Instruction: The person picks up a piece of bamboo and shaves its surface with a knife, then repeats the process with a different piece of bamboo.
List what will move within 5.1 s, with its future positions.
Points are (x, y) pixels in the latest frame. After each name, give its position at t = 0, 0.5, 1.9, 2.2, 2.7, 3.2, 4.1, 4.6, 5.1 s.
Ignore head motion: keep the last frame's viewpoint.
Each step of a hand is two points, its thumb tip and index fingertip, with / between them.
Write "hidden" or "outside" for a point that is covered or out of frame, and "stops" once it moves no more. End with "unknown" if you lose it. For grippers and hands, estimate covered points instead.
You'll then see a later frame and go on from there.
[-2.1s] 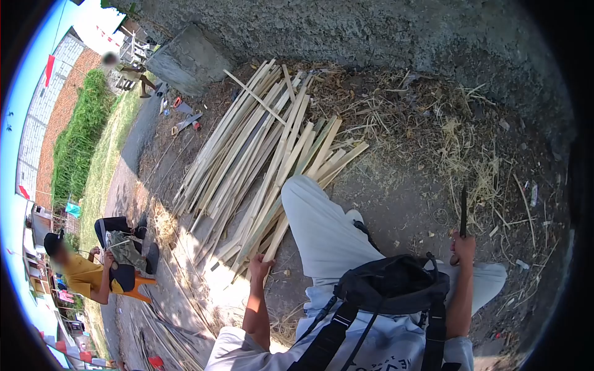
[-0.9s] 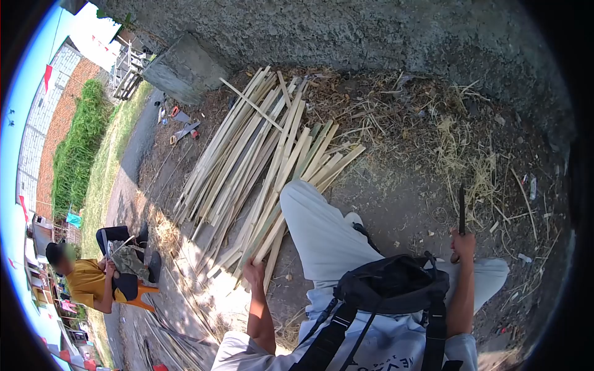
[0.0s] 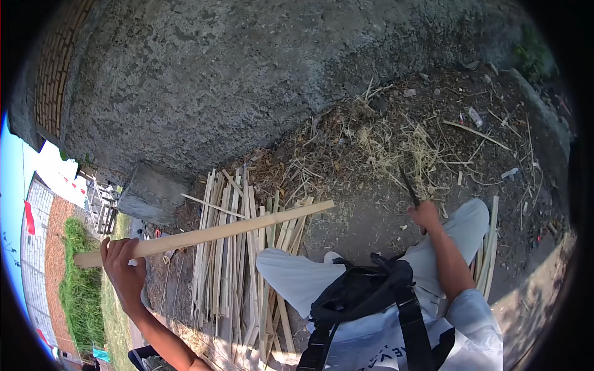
long dark knife with wooden handle: (413, 195) (414, 193) (411, 194) (419, 196) (410, 208) (383, 188) (355, 164) (355, 156) (352, 158)
split bamboo strip, green on one side: (212, 234) (251, 203) (296, 119) (277, 139) (249, 183) (262, 161) (286, 120) (281, 122) (280, 120)
left hand: (136, 254)/(134, 242) (208, 185)/(221, 172) (314, 116)/(313, 112) (287, 130)/(288, 123) (221, 164)/(237, 168) (253, 143)/(269, 155) (256, 93)/(267, 95) (231, 66)/(248, 72) (223, 66)/(246, 69)
right hand: (411, 208)/(419, 214) (411, 207)/(420, 210) (410, 208)/(419, 211) (415, 211)/(425, 215) (412, 218)/(421, 218) (387, 204)/(389, 213) (363, 184)/(369, 199) (361, 181)/(368, 192) (360, 179)/(367, 190)

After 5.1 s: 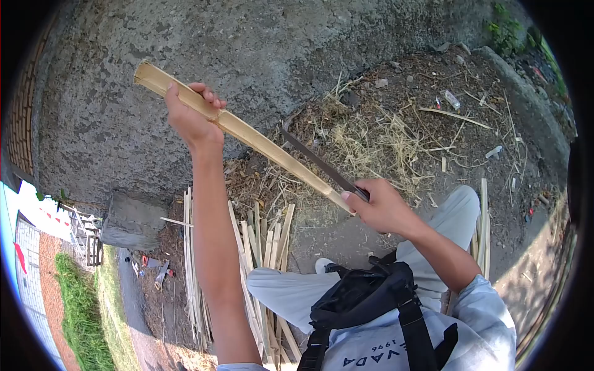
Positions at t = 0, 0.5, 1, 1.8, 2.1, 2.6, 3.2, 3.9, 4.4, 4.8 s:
long dark knife with wooden handle: (333, 173) (288, 148) (288, 144) (297, 163) (318, 177) (315, 186) (335, 197) (336, 199) (353, 207) (360, 214)
split bamboo strip, green on one side: (247, 135) (250, 132) (257, 137) (255, 147) (255, 149) (256, 163) (272, 164) (271, 172) (273, 173) (265, 179)
left hand: (172, 87)/(199, 87) (175, 86)/(206, 94) (184, 83)/(215, 95) (171, 97)/(199, 104) (171, 98)/(199, 105) (156, 119)/(183, 122) (162, 111)/(188, 115) (156, 122)/(180, 127) (154, 125)/(185, 131) (148, 139)/(173, 143)
right hand: (346, 196)/(355, 205) (322, 177)/(318, 200) (321, 179)/(325, 207) (321, 191)/(323, 207) (340, 191)/(346, 211) (333, 204)/(339, 218) (351, 218)/(353, 229) (349, 209)/(353, 224) (361, 217)/(365, 229) (365, 226)/(369, 236)

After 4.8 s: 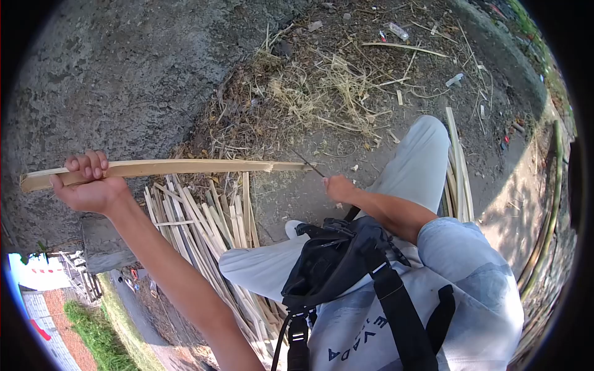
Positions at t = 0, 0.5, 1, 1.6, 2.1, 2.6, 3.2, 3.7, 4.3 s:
long dark knife with wooden handle: (314, 168) (318, 169) (304, 170) (320, 173) (290, 141) (161, 109) (219, 134) (192, 138) (177, 143)
split bamboo strip, green on one side: (176, 166) (167, 175) (173, 176) (165, 183) (147, 151) (139, 125) (150, 141) (141, 142) (137, 147)
left hand: (53, 175)/(74, 167) (53, 189)/(73, 176) (58, 194)/(77, 182) (61, 200)/(78, 186) (57, 134)/(78, 133) (58, 105)/(87, 91) (52, 119)/(84, 98) (54, 135)/(79, 115) (53, 140)/(82, 121)
right hand: (322, 179)/(331, 189) (324, 178)/(334, 186) (319, 182)/(327, 189) (326, 181)/(336, 190) (308, 151)/(319, 173) (196, 116)/(234, 152) (253, 144)/(274, 176) (227, 153)/(259, 171) (215, 161)/(252, 184)

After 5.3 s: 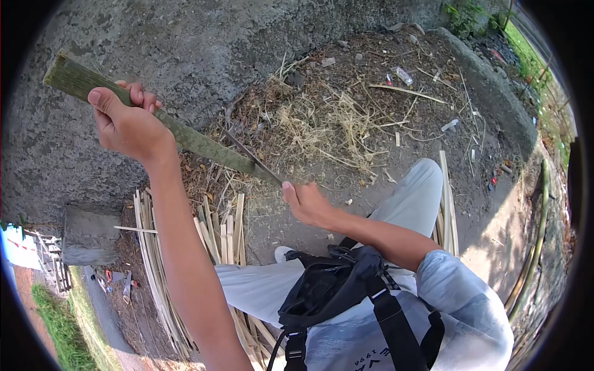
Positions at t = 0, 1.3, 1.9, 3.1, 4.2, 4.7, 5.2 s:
long dark knife with wooden handle: (263, 165) (298, 193) (321, 192) (346, 182) (340, 171) (334, 169) (324, 187)
split bamboo strip, green on one side: (186, 136) (194, 155) (191, 164) (204, 182) (173, 153) (165, 144) (175, 129)
left hand: (89, 90)/(124, 86) (78, 125)/(109, 113) (72, 141)/(105, 126) (69, 174)/(98, 153) (103, 112)/(102, 128) (109, 102)/(108, 120) (123, 75)/(127, 92)
right hand: (287, 184)/(293, 198) (312, 205)/(317, 216) (326, 206)/(333, 213) (339, 202)/(345, 205) (345, 198)/(354, 190) (340, 193)/(352, 202) (335, 196)/(339, 198)

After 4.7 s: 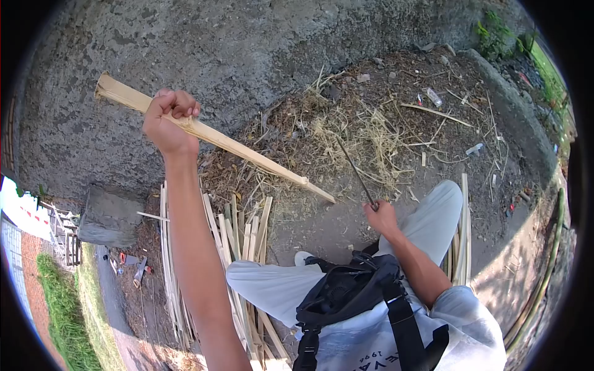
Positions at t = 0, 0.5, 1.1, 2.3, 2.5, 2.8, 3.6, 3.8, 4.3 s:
long dark knife with wooden handle: (362, 182) (351, 198) (329, 196) (317, 178) (297, 161) (315, 176) (306, 171) (308, 178) (312, 184)
split bamboo strip, green on one side: (218, 139) (229, 127) (244, 127) (246, 128) (250, 125) (251, 127) (262, 131) (243, 139) (243, 142)
left hand: (169, 94)/(165, 109) (185, 71)/(188, 87) (198, 64)/(201, 89) (197, 65)/(203, 87) (206, 60)/(206, 83) (202, 62)/(204, 84) (214, 55)/(214, 80) (188, 74)/(191, 95) (190, 76)/(194, 87)
right hand: (366, 204)/(375, 215) (361, 207)/(364, 209) (334, 203)/(339, 215) (339, 188)/(344, 211) (328, 187)/(328, 206) (334, 186)/(340, 207) (329, 199)/(327, 213) (333, 190)/(344, 210) (332, 199)/(341, 216)

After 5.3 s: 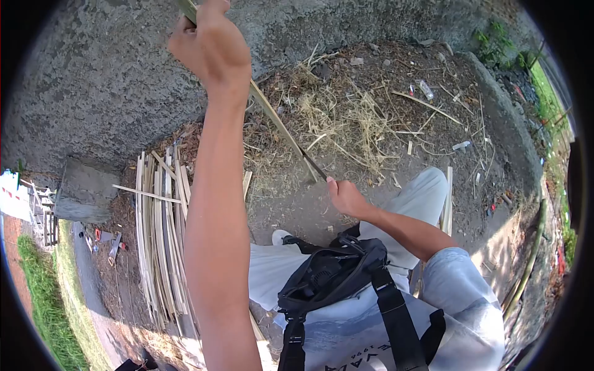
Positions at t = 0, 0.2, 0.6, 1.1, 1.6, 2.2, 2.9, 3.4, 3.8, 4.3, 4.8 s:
long dark knife with wooden handle: (317, 169) (320, 161) (327, 157) (313, 93) (340, 170) (318, 172) (289, 136) (284, 143) (275, 125) (297, 140) (308, 153)
split bamboo strip, green on one side: (258, 95) (267, 86) (288, 80) (283, 79) (275, 78) (224, 89) (250, 88) (223, 94) (242, 92) (260, 89) (268, 98)
left hand: (220, 1)/(218, 24) outside/(233, 18) outside/(271, 5) outside/(260, 7) outside/(248, 8) (183, 23)/(181, 47) (213, 9)/(207, 30) (180, 27)/(185, 39) (202, 13)/(205, 28) outside/(228, 15) outside/(233, 19)
right hand: (327, 179)/(334, 192) (331, 163)/(337, 186) (337, 154)/(329, 170) (332, 106)/(330, 130) (339, 184)/(351, 187) (337, 187)/(344, 207) (311, 169)/(308, 186) (313, 165)/(316, 190) (301, 156)/(307, 179) (313, 156)/(315, 176) (318, 165)/(321, 185)

